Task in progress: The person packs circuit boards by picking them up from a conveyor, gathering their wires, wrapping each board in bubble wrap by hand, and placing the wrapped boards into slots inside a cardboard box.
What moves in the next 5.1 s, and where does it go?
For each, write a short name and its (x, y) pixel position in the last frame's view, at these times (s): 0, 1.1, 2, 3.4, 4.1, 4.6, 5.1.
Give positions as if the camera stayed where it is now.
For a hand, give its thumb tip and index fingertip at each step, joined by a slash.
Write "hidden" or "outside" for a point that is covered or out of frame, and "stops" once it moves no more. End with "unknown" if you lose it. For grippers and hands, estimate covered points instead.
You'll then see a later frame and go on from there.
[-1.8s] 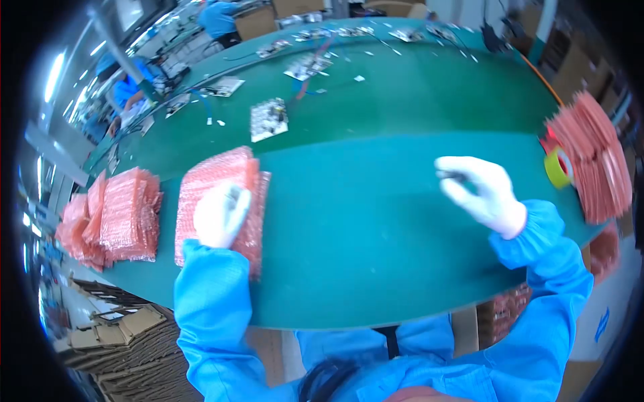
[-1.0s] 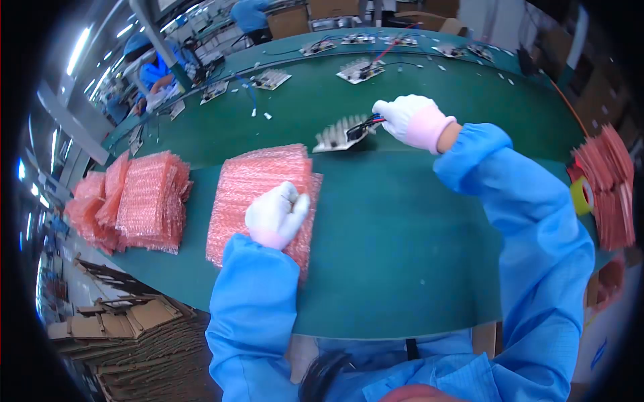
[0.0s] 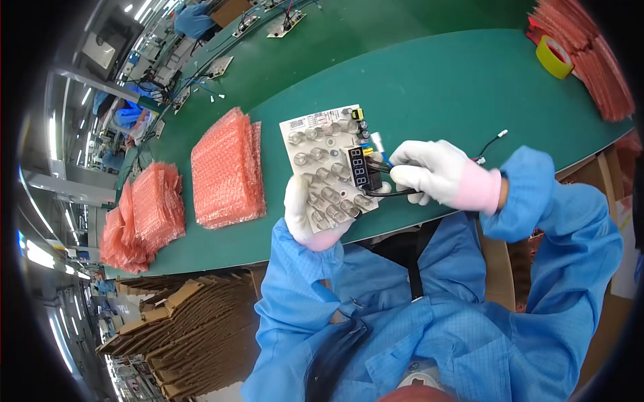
white circuit board with wires: (330, 167) (367, 195) (355, 104) (395, 153) (411, 161) (409, 186) (514, 81)
pink bubble wrap bag: (223, 169) (223, 169) (223, 169) (216, 152) (276, 171) (345, 179) (364, 176)
left hand: (290, 175)/(350, 137) (360, 241)/(356, 165) (381, 154)/(313, 86) (210, 166)/(208, 159) (257, 136)/(264, 136) (323, 152)/(324, 154) (322, 155)/(324, 152)
right hand: (396, 175)/(396, 175) (403, 177)/(417, 184) (354, 132)/(352, 97) (415, 156)/(406, 122) (426, 180)/(426, 139) (427, 206)/(423, 170) (547, 92)/(530, 78)

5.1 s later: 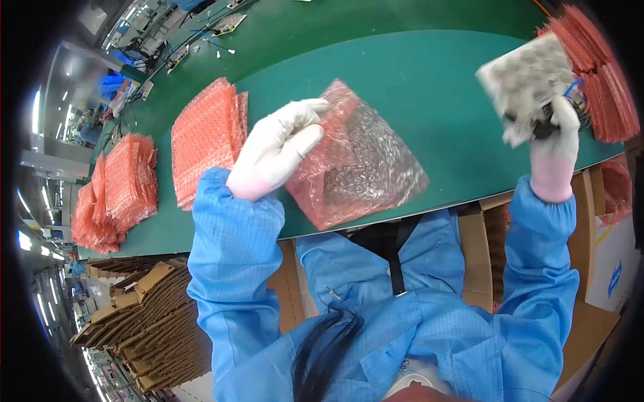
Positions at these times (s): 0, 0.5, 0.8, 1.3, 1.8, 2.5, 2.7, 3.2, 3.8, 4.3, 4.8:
white circuit board with wires: (527, 86) (408, 170) (423, 154) (450, 124) (429, 154) (465, 167) (532, 208) (492, 306) hidden hidden hidden
pink bubble wrap bag: (354, 161) (366, 141) (385, 128) (449, 132) (441, 170) (462, 171) (528, 211) (491, 307) hidden hidden hidden
left hand: (318, 132)/(319, 129) (330, 130)/(337, 142) (421, 200)/(421, 178) (376, 196)/(383, 184) (415, 204)/(428, 116) (451, 194)/(439, 157) (503, 197)/(486, 112) (451, 120)/(469, 90) (300, 83)/(298, 53) (222, 119)/(216, 129) (219, 117)/(214, 123)
right hand: (557, 104)/(541, 87) (420, 153)/(401, 148) (387, 202)/(377, 140) (456, 153)/(443, 112) (432, 189)/(417, 150) (456, 224)/(504, 151) (522, 240)/(539, 218) (495, 300)/(498, 301) (490, 294)/(496, 293) (476, 54)/(472, 46) outside

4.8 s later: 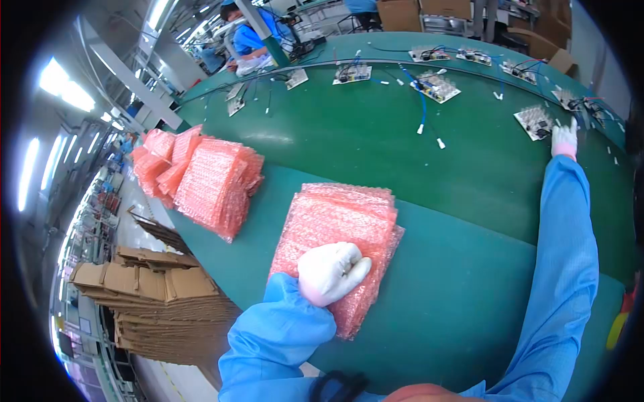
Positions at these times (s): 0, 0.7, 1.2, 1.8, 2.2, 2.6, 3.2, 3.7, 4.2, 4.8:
white circuit board with wires: (534, 122) (409, 293) (429, 322) (424, 306) (458, 318) (461, 350) (441, 354) (509, 303) (543, 315) (521, 338)
left hand: (365, 259)/(356, 263) outside/(464, 390) outside/(462, 396) (423, 346)/(464, 348) outside/(476, 368) outside/(485, 389) outside/(469, 397) outside/(507, 389) unknown
right hand: (558, 137)/(557, 135) outside outside/(487, 393) (474, 380)/(485, 367) (477, 380)/(486, 362) outside/(478, 385) outside/(477, 401) outside/(512, 366) outside/(539, 369) outside/(520, 375)

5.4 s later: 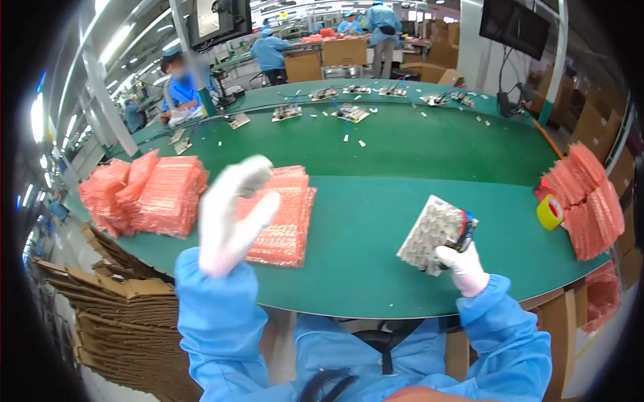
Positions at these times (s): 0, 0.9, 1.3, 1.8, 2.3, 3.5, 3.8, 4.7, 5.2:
white circuit board with wires: (436, 235) (438, 239) (413, 256) (499, 254) (413, 304) (414, 240) (402, 266) (425, 272) (419, 285)
pink bubble wrap bag: (277, 216) (369, 252) (363, 241) (421, 274) (420, 250) (406, 239) (401, 278) (432, 284) (419, 297)
left hand: (274, 202)/(264, 170) (382, 259)/(381, 252) (319, 182)/(332, 181) (410, 222)/(411, 221) (437, 264)/(439, 253) (337, 265)/(310, 198) (381, 290)/(375, 204) (429, 294)/(435, 260) (423, 310)/(426, 277)
right hand: (436, 254)/(435, 223) (436, 265)/(444, 225) (420, 278)/(420, 257) (500, 273)/(502, 251) (413, 303)/(409, 269) (420, 267)/(424, 238) (396, 280)/(395, 254) (430, 309)/(424, 272) (406, 318)/(419, 267)

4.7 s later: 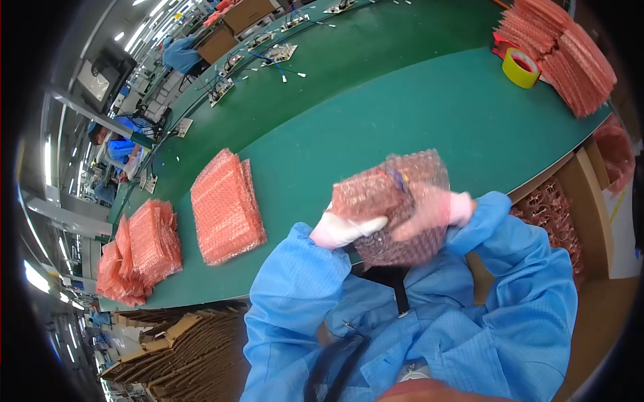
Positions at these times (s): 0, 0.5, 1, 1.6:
white circuit board with wires: (374, 198) (365, 221) (349, 235) (548, 208)
pink bubble wrap bag: (392, 208) (371, 235) (353, 242) (544, 213)
left hand: (386, 224)/(382, 179) (376, 254)/(363, 212) (350, 253)/(328, 222) (360, 254)/(341, 218)
right hand: (399, 240)/(378, 197) (375, 259)/(359, 199) (358, 272)/(363, 218) (543, 227)/(558, 206)

